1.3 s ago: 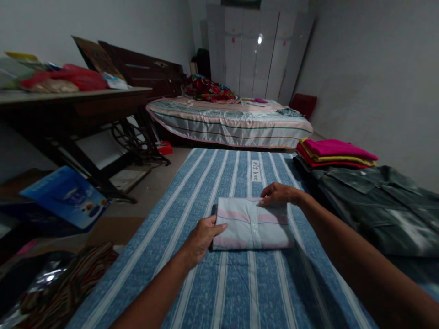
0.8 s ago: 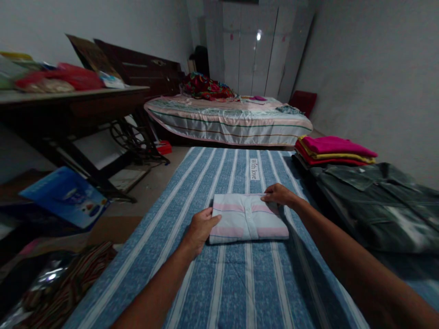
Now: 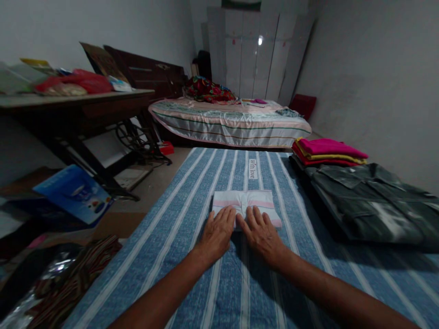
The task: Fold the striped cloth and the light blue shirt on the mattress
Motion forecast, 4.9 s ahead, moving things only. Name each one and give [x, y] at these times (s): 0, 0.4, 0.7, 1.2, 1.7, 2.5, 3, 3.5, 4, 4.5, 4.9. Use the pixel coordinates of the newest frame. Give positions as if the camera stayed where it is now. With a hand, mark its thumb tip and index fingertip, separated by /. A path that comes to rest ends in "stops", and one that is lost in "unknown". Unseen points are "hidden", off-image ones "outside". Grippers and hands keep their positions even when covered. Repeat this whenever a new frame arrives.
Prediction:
light blue shirt with pink stripes: [246, 209] [244, 207] [240, 199] [249, 280] [251, 277] [231, 281] [234, 289] [236, 283] [236, 280] [233, 280] [233, 277]
left hand: [222, 235]/[236, 214] [227, 206]/[232, 199] [210, 204]/[206, 195] [228, 266]/[227, 264] [233, 290]/[229, 278] [187, 260]/[187, 256] [187, 286]/[194, 277] [186, 293]/[192, 281] [187, 273]/[190, 263] [193, 265]/[195, 261] [194, 251]/[191, 257]
right hand: [251, 230]/[238, 216] [242, 207]/[237, 200] [242, 189]/[242, 185] [270, 254]/[266, 255] [275, 224]/[279, 230] [293, 299]/[295, 304] [259, 328]/outside [225, 306]/[226, 309] [231, 301]/[228, 308] stops

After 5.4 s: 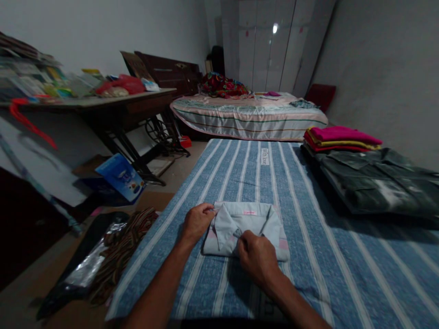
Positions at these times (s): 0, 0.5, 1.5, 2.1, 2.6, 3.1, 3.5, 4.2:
left hand: [216, 211]/[215, 210] [217, 209]/[215, 212] [218, 224]/[218, 222] [216, 222]/[218, 217] [217, 218]/[218, 215] [216, 216]/[214, 214] [218, 213]/[216, 211] unknown
right hand: [244, 241]/[243, 246] [245, 243]/[243, 248] [244, 241]/[243, 245] [244, 244]/[243, 248] [244, 244]/[243, 250] [243, 245]/[243, 250] [238, 247]/[239, 247] [278, 225]/[280, 230]

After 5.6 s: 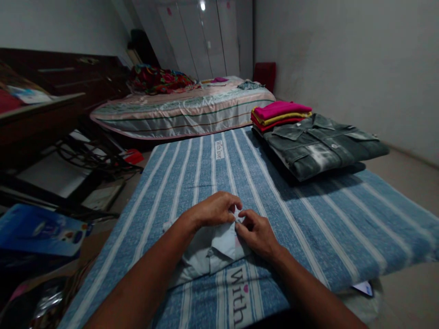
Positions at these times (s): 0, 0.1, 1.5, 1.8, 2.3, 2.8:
left hand: [230, 219]/[242, 218] [230, 219]/[242, 217] [220, 225]/[225, 226] [225, 222]/[229, 224] [236, 219]/[238, 220] [184, 216]/[190, 211]
right hand: [237, 225]/[237, 221] [236, 225]/[236, 223] [238, 232]/[242, 238] [240, 228]/[244, 235] [242, 220]/[241, 226] [244, 221]/[243, 227]

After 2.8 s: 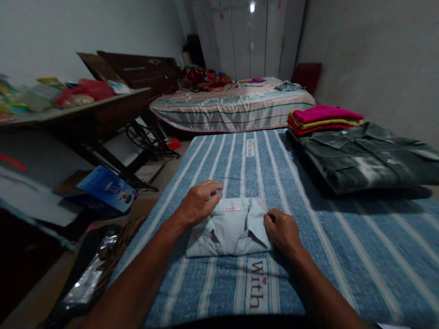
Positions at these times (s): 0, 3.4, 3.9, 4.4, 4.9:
left hand: [220, 196]/[224, 193] [199, 227]/[205, 223] [198, 227]/[204, 223] [194, 220]/[199, 217] [217, 214]/[221, 210]

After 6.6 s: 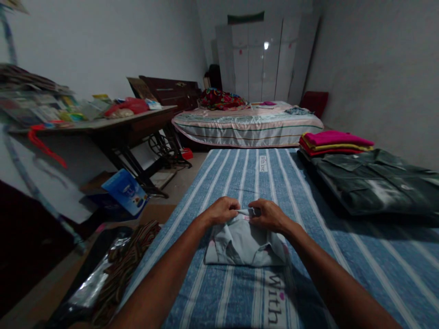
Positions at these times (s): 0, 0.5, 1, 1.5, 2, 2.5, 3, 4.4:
right hand: [251, 219]/[249, 208] [250, 219]/[250, 215] [252, 216]/[252, 217] [251, 213]/[253, 217] [251, 215]/[256, 219] [253, 210]/[263, 216] [255, 220]/[261, 219] [257, 213]/[263, 219]

